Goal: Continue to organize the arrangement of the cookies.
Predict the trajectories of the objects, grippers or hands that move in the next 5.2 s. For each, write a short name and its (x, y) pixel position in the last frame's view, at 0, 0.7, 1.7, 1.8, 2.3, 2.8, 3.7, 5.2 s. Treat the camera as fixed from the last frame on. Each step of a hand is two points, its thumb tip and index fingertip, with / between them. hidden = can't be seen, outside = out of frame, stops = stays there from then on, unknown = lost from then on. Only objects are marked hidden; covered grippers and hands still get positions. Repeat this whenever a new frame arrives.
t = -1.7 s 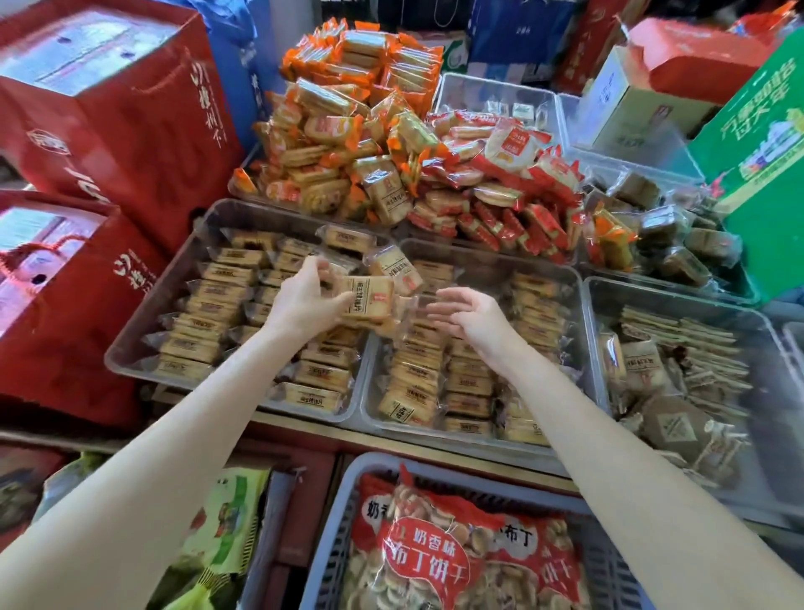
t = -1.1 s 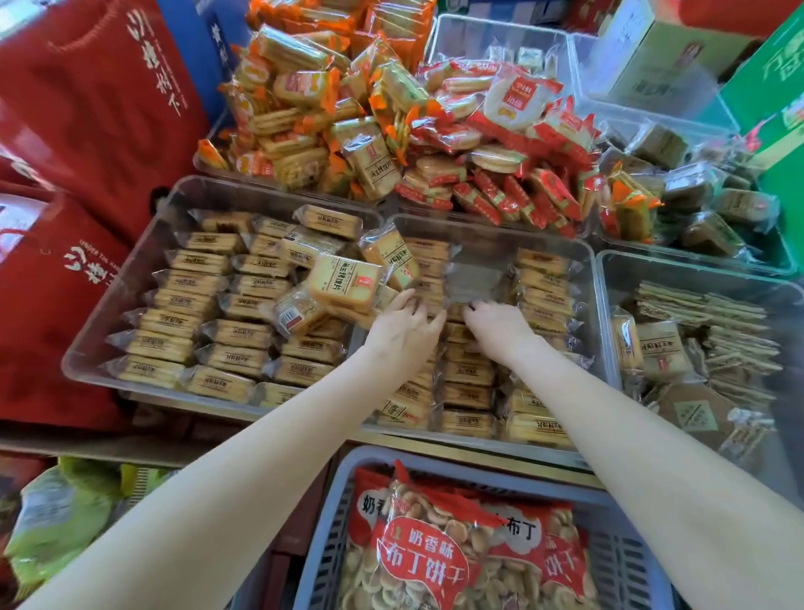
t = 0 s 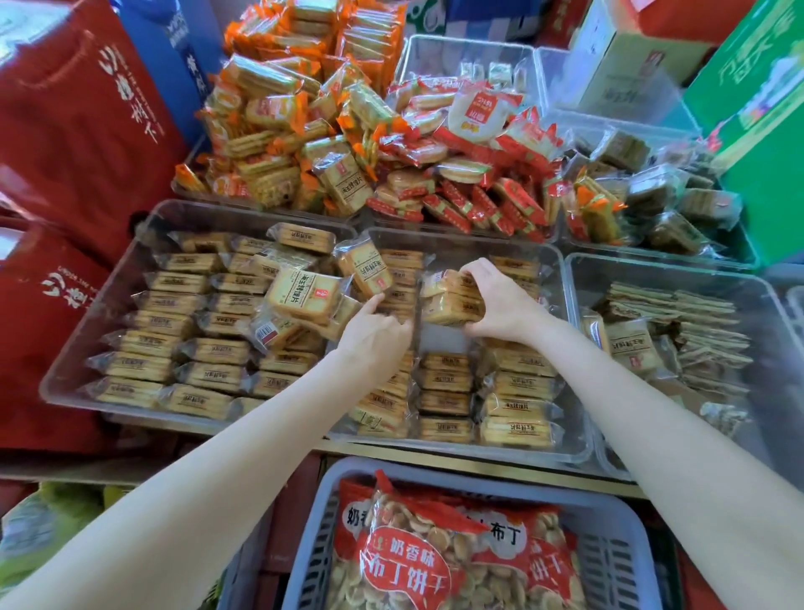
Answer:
bunch of clear-wrapped cookie packs: (452, 298) (491, 275) (537, 256) (523, 257) (466, 278) (461, 297) (462, 281) (439, 291)
left hand: (403, 333)/(415, 310) (446, 247)/(443, 246) (437, 263)/(436, 253) (426, 267)/(425, 251) (445, 319)/(449, 197) (451, 330)/(457, 201) (441, 325)/(436, 228) (440, 310)/(429, 247)
right hand: (458, 328)/(457, 278) (507, 311)/(498, 240) (546, 283)/(554, 185) (540, 277)/(547, 181) (563, 258)/(563, 182) (515, 259)/(518, 243) (536, 250)/(539, 236) (430, 322)/(428, 252)

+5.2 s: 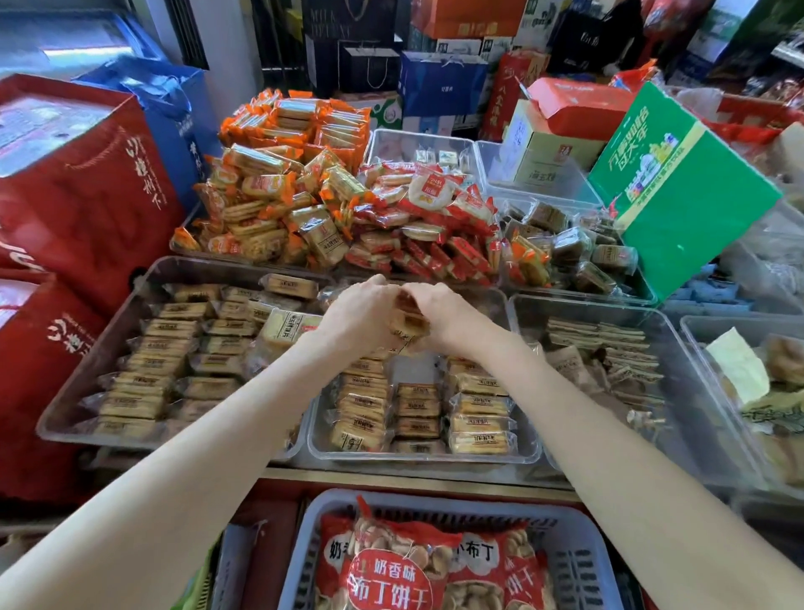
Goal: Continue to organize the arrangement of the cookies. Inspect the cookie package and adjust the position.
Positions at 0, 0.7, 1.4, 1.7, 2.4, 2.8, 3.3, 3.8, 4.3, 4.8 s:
bunch of clear-wrapped cookie packs: (408, 321) (407, 334) (410, 330) (416, 331) (409, 337) (418, 340) stops
bunch of clear-wrapped cookie packs: (417, 400) (417, 400) (417, 400) (417, 400) (417, 400) (417, 400) (415, 395) (416, 346) (457, 296) (482, 283)
left hand: (410, 336)/(399, 287) (384, 331)/(380, 304) (379, 331)/(378, 305) (381, 337)/(376, 308) (382, 338)/(378, 310) (386, 344)/(384, 332) (389, 395)/(390, 354) (395, 326)/(397, 309) (399, 263)/(409, 263) (435, 267)/(437, 266)
right hand: (402, 348)/(398, 292) (426, 340)/(416, 313) (427, 343)/(416, 311) (438, 341)/(423, 311) (427, 340)/(415, 319) (408, 389)/(407, 374) (431, 405)/(412, 366) (415, 373)/(425, 327) (468, 323)/(470, 268) (494, 307)/(495, 242)

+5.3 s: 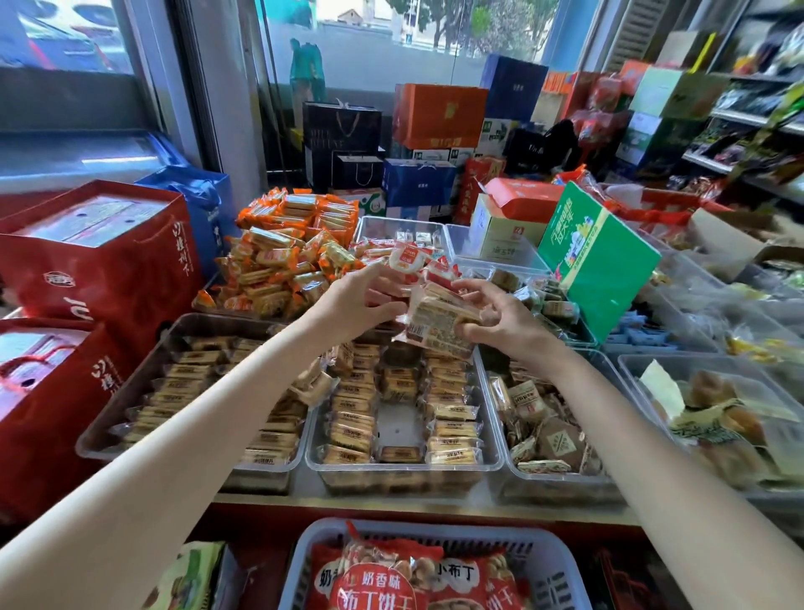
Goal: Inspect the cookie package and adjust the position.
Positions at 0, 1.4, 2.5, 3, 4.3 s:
bunch of clear-wrapped cookie packs: (440, 319) (408, 317) (396, 314) (401, 317) (431, 300)
left hand: (406, 308)/(406, 278) (389, 343)/(386, 299) (385, 335)/(375, 297) (398, 336)/(383, 287) (388, 313)/(396, 308)
right hand: (444, 332)/(447, 286) (438, 311)/(438, 297) (425, 317)/(432, 309) (439, 304)/(439, 302) (425, 330)/(441, 289)

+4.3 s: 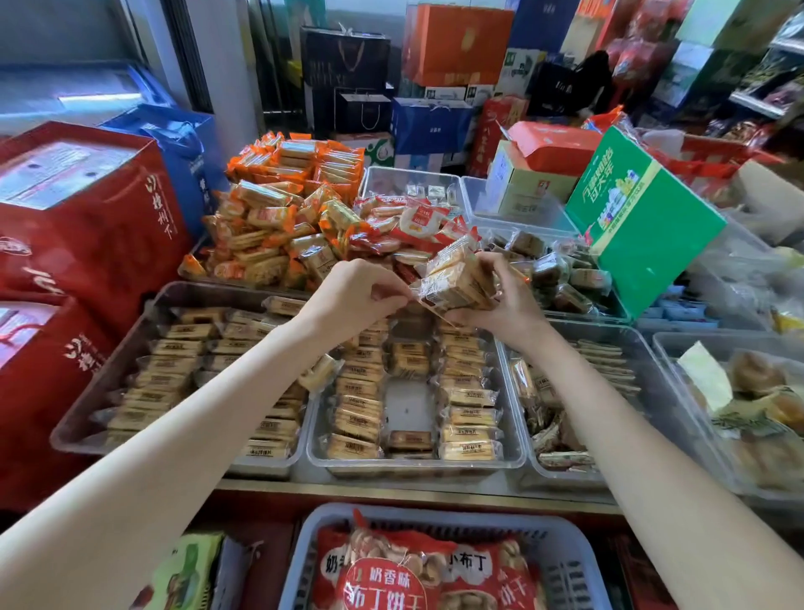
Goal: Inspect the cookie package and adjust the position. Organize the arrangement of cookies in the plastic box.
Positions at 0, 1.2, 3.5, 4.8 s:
bunch of clear-wrapped cookie packs: (454, 282) (455, 285) (408, 392) (408, 392)
bunch of clear-wrapped cookie packs: (411, 443) (411, 443) (411, 443) (417, 353)
left hand: (400, 297)/(410, 290) (414, 270)/(419, 261) (366, 378)/(372, 354) (388, 342)/(393, 337)
right hand: (444, 316)/(464, 265) (451, 327)/(469, 264) (394, 430)/(392, 407) (418, 384)/(423, 339)

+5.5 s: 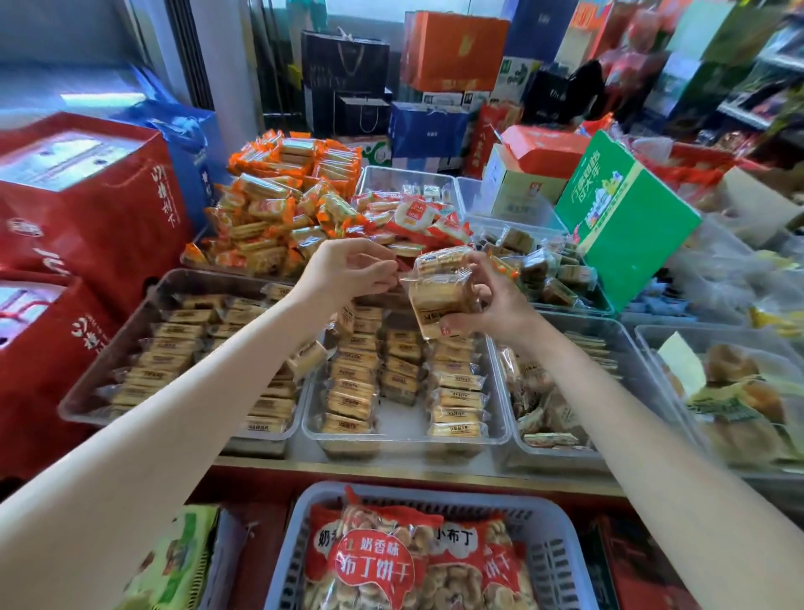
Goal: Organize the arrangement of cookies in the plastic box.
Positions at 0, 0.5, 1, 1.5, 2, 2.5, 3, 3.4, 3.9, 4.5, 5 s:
bunch of clear-wrapped cookie packs: (440, 293) (440, 298) (441, 305) (440, 307) (423, 280) (419, 291) (413, 287) (411, 289) (423, 292) (420, 298) (415, 284)
left hand: (394, 265)/(395, 263) (397, 265)/(400, 265) (419, 265)/(424, 255) (434, 330)/(438, 253) (415, 298)/(404, 254) (416, 311)/(399, 278) (409, 308)/(388, 270) (403, 316)/(390, 250) (417, 320)/(407, 247) (410, 324)/(406, 258) (405, 311)/(401, 247)
right hand: (437, 323)/(449, 258) (447, 325)/(442, 255) (450, 322)/(450, 272) (438, 320)/(437, 263) (456, 282)/(451, 268) (458, 276)/(458, 274) (458, 282)/(455, 284) (450, 259)/(448, 246) (449, 268)/(458, 272) (452, 268)/(454, 269) (452, 281)/(457, 273)

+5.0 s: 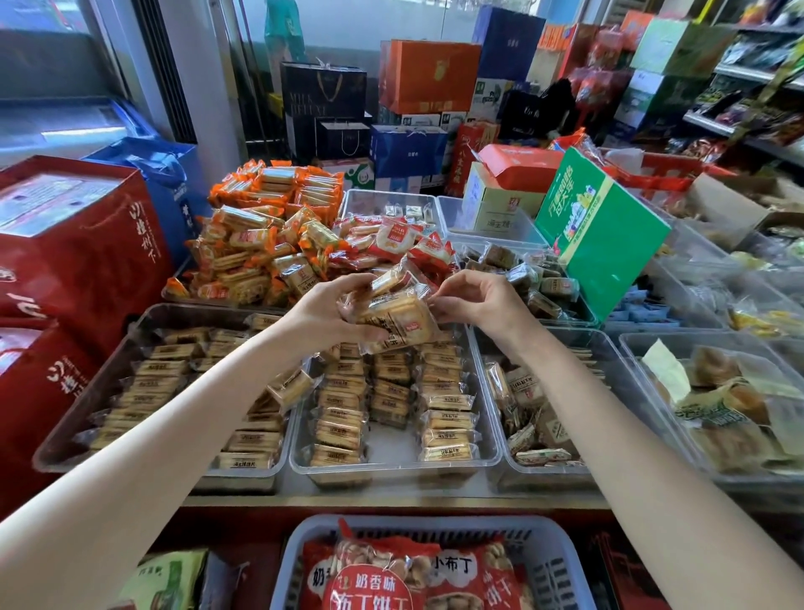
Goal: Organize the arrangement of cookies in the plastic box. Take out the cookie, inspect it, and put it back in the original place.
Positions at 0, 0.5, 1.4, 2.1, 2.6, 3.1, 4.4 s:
stack of wrapped cookie packs with a cream label: (289, 385) (289, 385) (289, 385) (289, 385) (289, 385) (289, 385) (287, 351)
bunch of clear-wrapped cookie packs: (394, 312) (373, 307) (407, 325) (388, 322) (392, 385) (383, 424) (374, 428)
left hand: (385, 339)/(379, 275) (371, 326)/(356, 287) (378, 331)/(380, 306) (363, 308)/(364, 306) (352, 392)/(358, 378) (344, 419)/(352, 397) (302, 378)/(297, 346)
right hand: (431, 306)/(435, 299) (428, 323)/(424, 307) (412, 357)/(422, 307) (395, 356)/(396, 307) (398, 420)/(402, 375) (392, 431)/(380, 397) (287, 356)/(294, 367)

